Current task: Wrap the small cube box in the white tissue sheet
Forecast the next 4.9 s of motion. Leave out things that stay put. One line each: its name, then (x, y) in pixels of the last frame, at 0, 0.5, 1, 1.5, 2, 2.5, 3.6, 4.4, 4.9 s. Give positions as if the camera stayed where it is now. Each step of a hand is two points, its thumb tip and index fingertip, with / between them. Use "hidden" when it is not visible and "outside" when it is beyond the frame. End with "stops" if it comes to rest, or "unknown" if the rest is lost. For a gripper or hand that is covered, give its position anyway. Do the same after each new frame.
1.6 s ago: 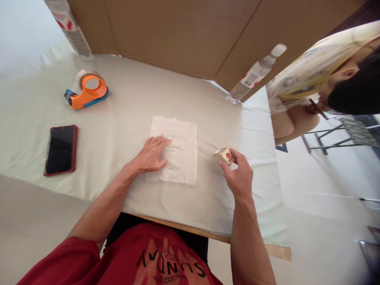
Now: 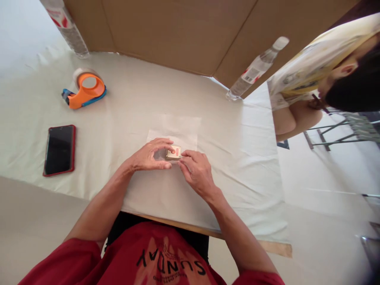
white tissue sheet: (174, 141) (174, 136) (177, 140) (175, 138) (171, 147) (174, 138) (181, 137) (185, 140) (183, 144)
left hand: (172, 166)/(175, 152) (172, 151)/(170, 154) (173, 150)/(169, 151) (170, 149)/(170, 150) (159, 145)/(159, 142) (156, 149)/(147, 141) (164, 149)/(163, 149) (171, 152)/(173, 151) (173, 156)/(176, 151)
right hand: (181, 162)/(178, 163) (179, 150)/(180, 153) (185, 146)/(184, 148) (173, 158)/(169, 153) (170, 157)/(169, 150) (169, 157)/(169, 151) (168, 156)/(170, 151) (188, 156)/(185, 152) (192, 157)/(199, 146)

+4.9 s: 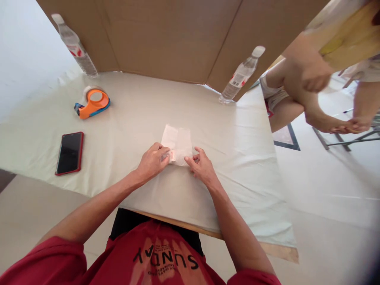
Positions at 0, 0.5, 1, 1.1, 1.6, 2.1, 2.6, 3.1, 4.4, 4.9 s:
white tissue sheet: (177, 146) (177, 145) (178, 144) (177, 143) (174, 142) (171, 140) (172, 143) (173, 144) (170, 159) (169, 161)
left hand: (167, 156)/(170, 152) (167, 156)/(169, 154) (170, 155)/(172, 157) (170, 155)/(174, 153) (170, 154)/(171, 158) (170, 156)/(170, 145) (170, 155)/(174, 145) (170, 155)/(173, 154) (171, 155)/(168, 153) (168, 161)/(169, 153)
right hand: (185, 157)/(192, 147) (180, 153)/(190, 139) (178, 148)/(188, 138) (178, 147)/(188, 137) (175, 147)/(188, 135) (171, 160)/(173, 140) (182, 149)/(180, 135) (178, 138)/(183, 132) (174, 160)/(167, 158) (174, 163)/(167, 159)

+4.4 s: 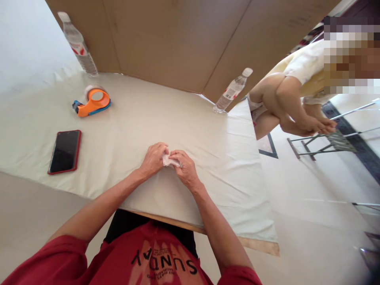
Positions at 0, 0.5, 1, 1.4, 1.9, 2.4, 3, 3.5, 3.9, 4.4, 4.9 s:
left hand: (170, 157)/(168, 155) (167, 162)/(169, 155) (168, 150)/(161, 156) (168, 160)/(167, 145) (167, 160)/(165, 142) (169, 160)/(167, 143) (171, 161)/(167, 141) (172, 158)/(167, 140) (170, 157)/(166, 141) stops
right hand: (174, 162)/(168, 160) (174, 165)/(167, 160) (169, 152)/(173, 155) (180, 148)/(180, 145) (170, 156)/(170, 151) (180, 149)/(180, 147) (174, 149)/(172, 151) (170, 159)/(171, 145) (169, 159)/(172, 145) (165, 163)/(170, 147) (165, 162)/(169, 155)

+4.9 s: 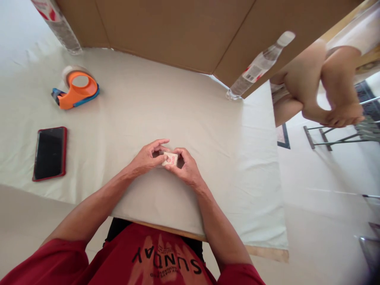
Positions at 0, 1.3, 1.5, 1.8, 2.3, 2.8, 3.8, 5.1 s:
left hand: (166, 159)/(169, 142) (165, 157)/(169, 141) (165, 158)/(169, 142) (165, 157)/(169, 141) (165, 157)/(168, 139) (164, 155)/(167, 139) (165, 165)/(172, 140) (159, 141)/(154, 137)
right hand: (166, 165)/(171, 155) (165, 163)/(165, 157) (166, 165)/(171, 147) (166, 163)/(165, 155) (167, 167)/(177, 144) (170, 166)/(175, 147) (172, 149)/(169, 152) (184, 150)/(181, 153)

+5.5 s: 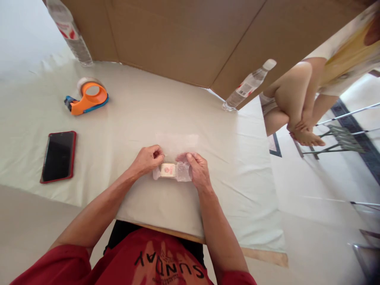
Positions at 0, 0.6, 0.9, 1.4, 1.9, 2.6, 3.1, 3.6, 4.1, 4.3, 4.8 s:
small cream cube box with red logo: (168, 169) (171, 163) (171, 163) (181, 162) (218, 170) (213, 165) (209, 161) (174, 161) stops
white tissue sheet: (176, 158) (172, 149) (169, 158) stops
left hand: (163, 156)/(160, 158) (157, 145)/(157, 139) (162, 153)/(170, 156) (168, 179)/(174, 149) (170, 180)/(173, 150) (169, 180)/(172, 152) (170, 178)/(173, 146) (157, 168)/(166, 145) (156, 169)/(165, 145) (156, 168)/(165, 145) (154, 188)/(163, 176)
right hand: (186, 154)/(180, 157) (184, 159)/(185, 149) (178, 180)/(172, 180) (180, 167)/(183, 154) (209, 176)/(213, 164) (205, 172)/(202, 164) (213, 168)/(223, 151) (175, 167)/(173, 151) (170, 166)/(168, 152) (171, 166)/(167, 152) (178, 185)/(178, 169)

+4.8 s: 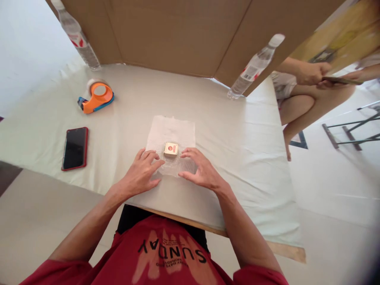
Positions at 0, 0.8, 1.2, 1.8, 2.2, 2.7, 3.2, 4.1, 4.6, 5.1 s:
white tissue sheet: (171, 146) (171, 135) (171, 136) (172, 139) (173, 138) (172, 138) (174, 138) (177, 137) (183, 138) (182, 142)
left hand: (157, 176)/(165, 165) (166, 151)/(165, 152) (168, 149)/(166, 153) (168, 150)/(167, 151) (163, 150)/(161, 146) (151, 149)/(142, 142) (156, 149)/(153, 151) (165, 142)/(160, 144) (168, 151)/(173, 150) (168, 155)/(173, 156)
right hand: (178, 172)/(178, 158) (178, 151)/(179, 152) (176, 150)/(179, 153) (183, 146)/(181, 146) (172, 155)/(169, 152) (173, 153)/(169, 152) (171, 154)/(170, 154) (170, 155)/(169, 153) (183, 153)/(178, 152) (188, 155)/(196, 144)

